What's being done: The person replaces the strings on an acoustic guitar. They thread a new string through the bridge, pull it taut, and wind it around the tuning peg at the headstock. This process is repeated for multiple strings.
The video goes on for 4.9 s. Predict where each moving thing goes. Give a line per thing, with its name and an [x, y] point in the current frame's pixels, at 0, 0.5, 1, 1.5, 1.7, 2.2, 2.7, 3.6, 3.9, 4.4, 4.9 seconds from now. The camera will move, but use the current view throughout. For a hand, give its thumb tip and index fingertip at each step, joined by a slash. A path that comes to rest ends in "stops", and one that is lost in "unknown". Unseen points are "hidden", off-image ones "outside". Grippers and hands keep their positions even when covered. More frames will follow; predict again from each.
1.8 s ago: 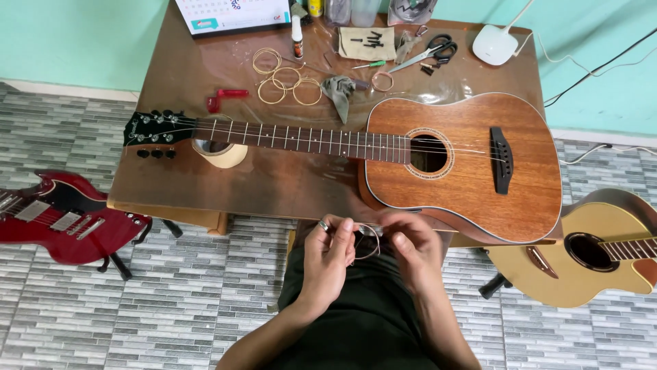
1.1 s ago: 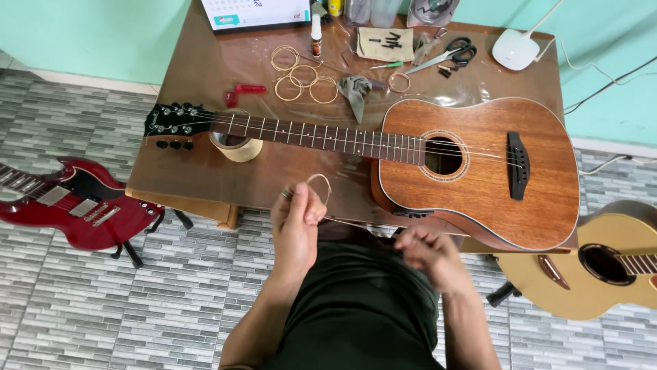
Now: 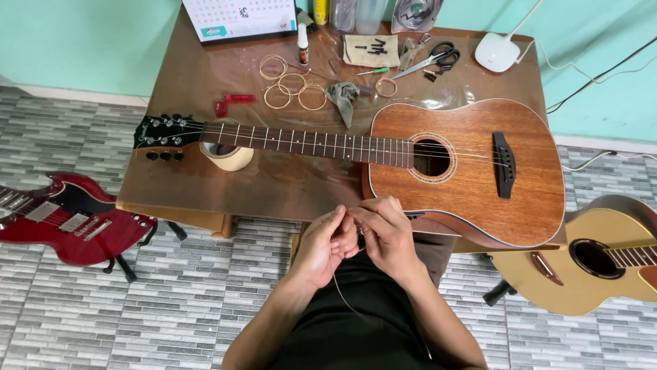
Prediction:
thicker bronze guitar string: [347, 242] [335, 200] [339, 211] [359, 227] [357, 223] [373, 217] [365, 221] [376, 233] [378, 226] [378, 235] [371, 228]
left hand: [340, 206]/[351, 228] [309, 186]/[315, 209] [316, 190]/[318, 214] [337, 207]/[332, 234] [336, 204]/[329, 231] [359, 207]/[352, 235] [367, 221]/[362, 227] [376, 227]/[375, 228] [363, 215]/[345, 200] [372, 233]/[379, 228] [367, 208]/[362, 203]
right hand: [359, 216]/[349, 214] [367, 257]/[355, 256] [391, 258]/[382, 255] [388, 231]/[390, 212] [396, 229]/[394, 212] [382, 218]/[382, 215] [381, 221]/[371, 213] [388, 225]/[380, 218] [397, 216]/[389, 211] [394, 223]/[384, 216] [384, 221]/[380, 220]

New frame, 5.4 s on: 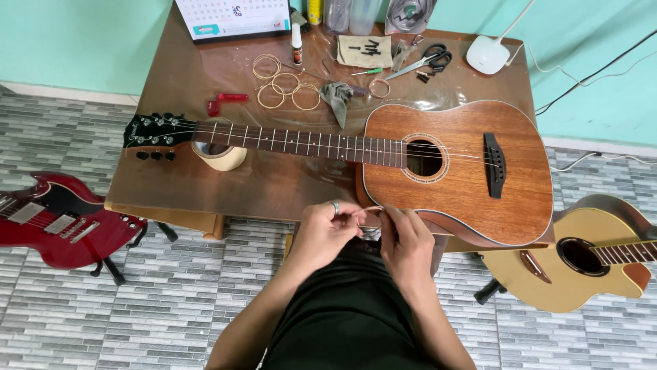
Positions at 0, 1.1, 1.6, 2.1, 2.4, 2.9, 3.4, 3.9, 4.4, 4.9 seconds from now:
thicker bronze guitar string: [371, 220] [358, 233] [370, 192] [385, 89] stops
thin bronze guitar string: hidden hidden hidden hidden [378, 150] [373, 151] [340, 142] [331, 137] [333, 141] [333, 166]
left hand: [357, 221]/[364, 216] [345, 209]/[372, 205] [330, 216]/[364, 191] [346, 247]/[351, 238] [309, 231]/[313, 228] [268, 224]/[269, 221] [142, 141]/[137, 133] [149, 137]/[150, 133] [160, 127]/[161, 122] [130, 113]/[128, 112]
right hand: [386, 214]/[383, 206] [369, 220]/[362, 222] [391, 196]/[389, 212] [406, 85]/[417, 83] [464, 152]/[462, 144] [437, 153]/[438, 159] [303, 143]/[305, 140] [259, 123]/[258, 118] [251, 135]/[252, 135] [253, 169]/[259, 171]

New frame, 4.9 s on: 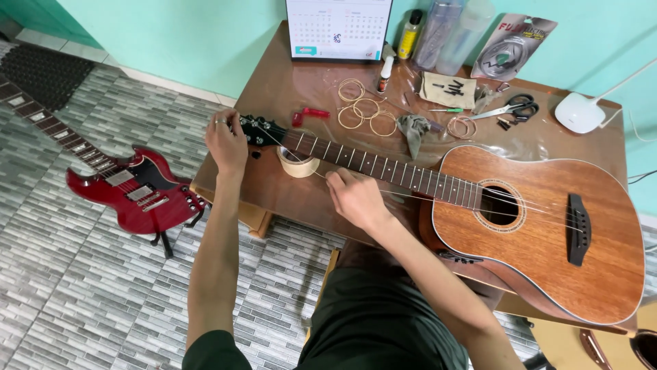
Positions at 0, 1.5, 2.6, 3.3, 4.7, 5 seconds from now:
thin bronze guitar string: [400, 194] [460, 212] [469, 216] [451, 213] [460, 228] [459, 219]
left hand: [234, 113]/[233, 112] [426, 281]/[419, 285] [470, 289]/[484, 296] [469, 295]/[475, 297] [472, 305]/[468, 310] [478, 310]/[475, 313]
right hand: [331, 182]/[336, 186] [431, 291]/[429, 281] [487, 304]/[492, 296] [488, 307]/[483, 309] [485, 326]/[483, 316] [488, 327]/[491, 322]

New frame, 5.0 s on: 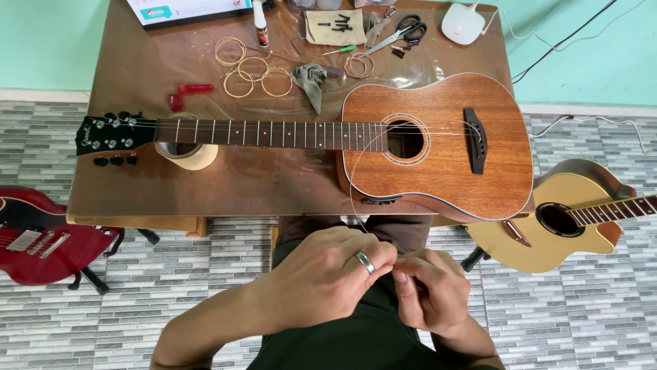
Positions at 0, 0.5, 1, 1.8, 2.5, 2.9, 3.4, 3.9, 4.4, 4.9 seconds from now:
thin bronze guitar string: [352, 173] [356, 170] [366, 172] [367, 183] [331, 213] [347, 228] [353, 264] [357, 295] [368, 294] [372, 232]
left hand: [384, 261]/[380, 266] [392, 259]/[392, 257] [385, 260]/[390, 257] [370, 262]/[373, 266] [194, 272]/[186, 275] [138, 247]/[136, 220] [288, 194]/[290, 192] [327, 217]/[338, 219] [365, 258]/[385, 260] [351, 216]/[366, 215]
right hand: [400, 272]/[402, 265] [408, 267]/[406, 262] [402, 259]/[409, 259] [383, 266]/[390, 269] [483, 137]/[484, 136] [537, 166]/[533, 160] [440, 265]/[434, 258] [368, 213]/[354, 206] [378, 213]/[363, 202] [375, 267]/[369, 251]

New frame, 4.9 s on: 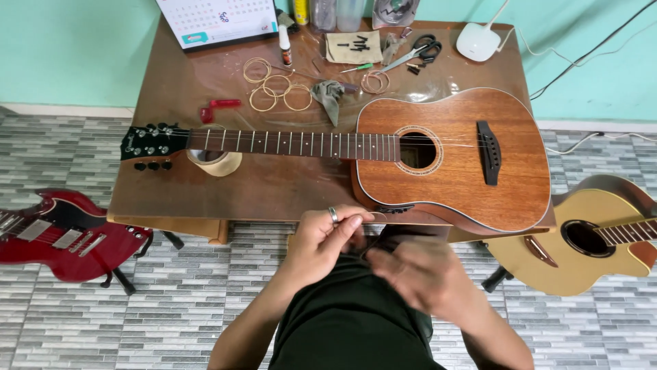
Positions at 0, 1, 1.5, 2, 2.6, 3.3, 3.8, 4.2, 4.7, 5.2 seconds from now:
thin bronze guitar string: [375, 234] [390, 253] [375, 255] [382, 232] [380, 227] [379, 232] [373, 250] [378, 253] [376, 252] [380, 235]
left hand: [356, 218]/[371, 219] [375, 226]/[382, 234] [367, 226]/[380, 249] [370, 234]/[372, 235] [368, 224]/[355, 188] [364, 226]/[378, 211] [362, 238]/[374, 238] [364, 249]/[374, 241] [358, 228]/[359, 222] [372, 231]/[369, 232]
right hand: [376, 267]/[371, 251] [388, 229]/[375, 213] [381, 245]/[375, 241] [380, 231]/[375, 230] [386, 231]/[382, 237] [382, 234]/[378, 238] [388, 240]/[383, 241] [392, 239]/[390, 240] [385, 239]/[382, 239] [398, 225]/[390, 223]

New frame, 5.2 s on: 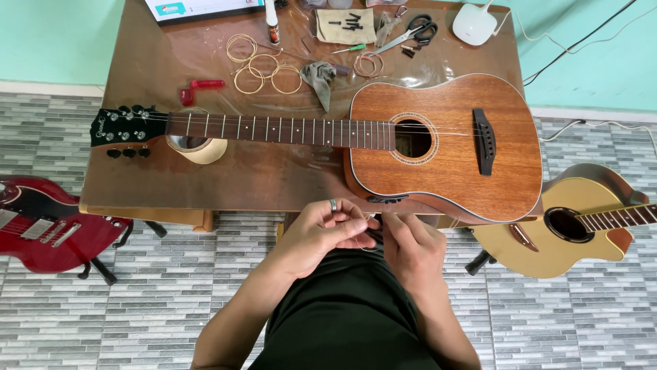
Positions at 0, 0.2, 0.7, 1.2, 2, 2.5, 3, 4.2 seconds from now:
thin bronze guitar string: [375, 228] [375, 229] [372, 236] [364, 253] [375, 264] [369, 221] [367, 234] [367, 228]
left hand: [366, 225]/[363, 225] [368, 226]/[366, 222] [372, 216]/[372, 213] [360, 222]/[368, 216] [362, 220]/[364, 221] [363, 216]/[362, 221] [366, 217]/[362, 218] [359, 217]/[353, 228]
right hand: [392, 217]/[384, 216] [395, 218]/[390, 217] [378, 212]/[375, 206] [374, 221]/[372, 221] [378, 229]/[375, 226] [381, 210]/[382, 211] [373, 215]/[376, 217] [371, 217]/[374, 221]

